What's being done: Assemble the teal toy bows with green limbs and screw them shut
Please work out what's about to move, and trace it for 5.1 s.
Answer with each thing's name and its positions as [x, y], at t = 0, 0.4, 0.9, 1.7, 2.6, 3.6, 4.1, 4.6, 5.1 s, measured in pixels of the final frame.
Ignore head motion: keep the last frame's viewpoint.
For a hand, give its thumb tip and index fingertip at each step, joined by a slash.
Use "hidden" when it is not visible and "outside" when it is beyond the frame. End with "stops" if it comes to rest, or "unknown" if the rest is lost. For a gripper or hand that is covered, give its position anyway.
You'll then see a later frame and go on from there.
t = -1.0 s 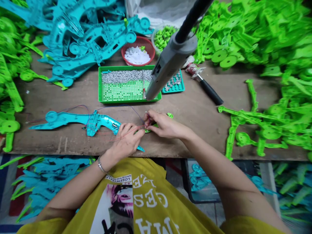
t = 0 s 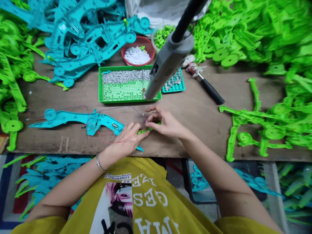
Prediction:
thin red and blue wire: [137, 112] [137, 113] [123, 112] [126, 117] [128, 117] stops
left hand: [140, 137]/[150, 132] [145, 148]/[154, 144] [149, 132]/[145, 131] [147, 132]/[147, 132] [147, 135]/[149, 131] [147, 136]/[149, 136] stops
right hand: [148, 125]/[147, 113] [153, 122]/[152, 113] [155, 128]/[155, 125] [155, 134]/[155, 133] [156, 128]/[157, 131] [167, 124]/[164, 125] [166, 124]/[166, 124] [165, 125]/[164, 126] [165, 127]/[162, 127]

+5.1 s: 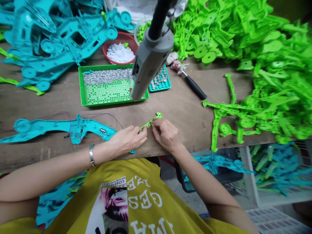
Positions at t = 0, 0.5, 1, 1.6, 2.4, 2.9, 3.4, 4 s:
green bow limb half with open channel: [148, 124] [148, 124] [148, 125] [146, 127] [138, 132] [132, 134] stops
thin red and blue wire: [117, 120] [117, 120] [117, 120] [112, 116] [128, 136] [129, 136] [129, 136] [131, 134]
left hand: [139, 138]/[140, 138] [138, 138]/[139, 138] [139, 138]/[140, 138] [135, 139]/[140, 120] [126, 144]/[122, 138] [127, 146]/[126, 138] [119, 146]/[126, 134] [128, 135]/[125, 136]
right hand: [154, 126]/[151, 127] [154, 123]/[153, 123] [153, 129]/[149, 127] [147, 137]/[145, 135] [135, 135]/[135, 136] [134, 135]/[134, 137] [136, 134]/[135, 137] [137, 134]/[136, 137]

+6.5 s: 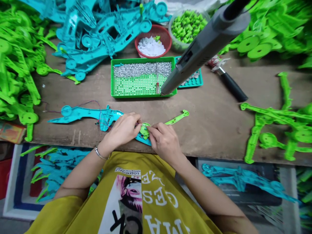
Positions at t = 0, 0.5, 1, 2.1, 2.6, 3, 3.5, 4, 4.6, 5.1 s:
thin red and blue wire: [145, 124] [143, 124] [141, 124] [132, 124] [135, 124] [138, 123] hidden hidden hidden hidden
left hand: [139, 123]/[139, 126] [134, 123]/[135, 126] [133, 123]/[134, 128] [128, 122]/[129, 124] [129, 120]/[130, 122] unknown
right hand: [150, 131]/[146, 129] [150, 130]/[146, 130] [145, 130]/[142, 133] [142, 130]/[135, 126] [141, 130]/[135, 128] [141, 129]/[136, 128] [150, 128]/[141, 125] [214, 26]/[211, 15] [174, 7]/outside [174, 10]/outside

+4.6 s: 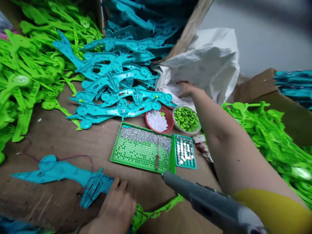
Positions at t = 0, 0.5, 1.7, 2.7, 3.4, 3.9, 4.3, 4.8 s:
translucent plastic blade insert: hidden hidden [216, 153] outside outside outside outside outside
clear plastic bag: hidden [176, 90] [208, 128] [215, 134] stops
left hand: [130, 199]/[131, 199] [129, 201]/[132, 201] [125, 196]/[127, 198] [127, 198]/[125, 199] [138, 223]/[152, 212] outside/[161, 214] [147, 233]/[157, 219] [148, 231]/[158, 219]
right hand: [178, 96]/[179, 85] [178, 98]/[182, 88] [217, 134]/[223, 137] outside outside/[158, 223] [153, 228]/[156, 225] [154, 220]/[160, 233] [179, 199]/[183, 207]

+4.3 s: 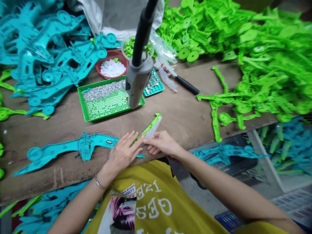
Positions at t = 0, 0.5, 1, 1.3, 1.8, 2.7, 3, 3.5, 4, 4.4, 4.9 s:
translucent plastic blade insert: [153, 131] [151, 132] [153, 137] [153, 137] [153, 137] [153, 137] [153, 137] [153, 137] [153, 136] [151, 139] [150, 142]
green bow limb cover: hidden hidden hidden hidden [195, 64] [154, 144] [145, 132] [146, 132] [149, 132] stops
left hand: [140, 149]/[143, 137] [140, 147]/[143, 137] [140, 148]/[143, 136] [143, 150]/[145, 136] [135, 151]/[140, 142] [152, 162]/[151, 148] [137, 145]/[139, 138] [140, 143]/[140, 134] [140, 145]/[142, 137] [140, 146]/[142, 137] [133, 153]/[133, 142]
right hand: [141, 139]/[149, 143] [154, 117]/[161, 121] [177, 88]/[176, 88] [192, 65]/[191, 59] [199, 57]/[201, 64] [165, 120]/[167, 118] [158, 117]/[159, 116] [157, 117]/[159, 115] [162, 117]/[162, 117] [155, 124]/[154, 124] [148, 131]/[151, 127]

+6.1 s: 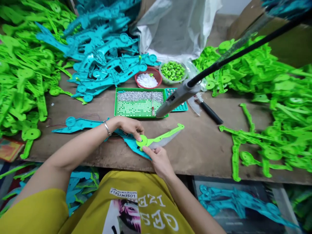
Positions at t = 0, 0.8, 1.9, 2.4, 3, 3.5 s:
translucent plastic blade insert: [166, 140] [153, 140] [153, 140] [153, 140] hidden hidden
green bow limb cover: [160, 138] [151, 137] stops
gray electric screwdriver: [177, 98] [177, 98] [158, 94] [160, 92] [167, 131] [163, 141]
left hand: [142, 145]/[140, 142] [134, 130]/[137, 125] [139, 144]/[137, 132] [139, 144]/[137, 133] stops
right hand: [141, 148]/[142, 149] [159, 116]/[161, 96] [140, 96]/[143, 95] [141, 93]/[143, 87] [140, 133]/[141, 141] [136, 140]/[139, 136]

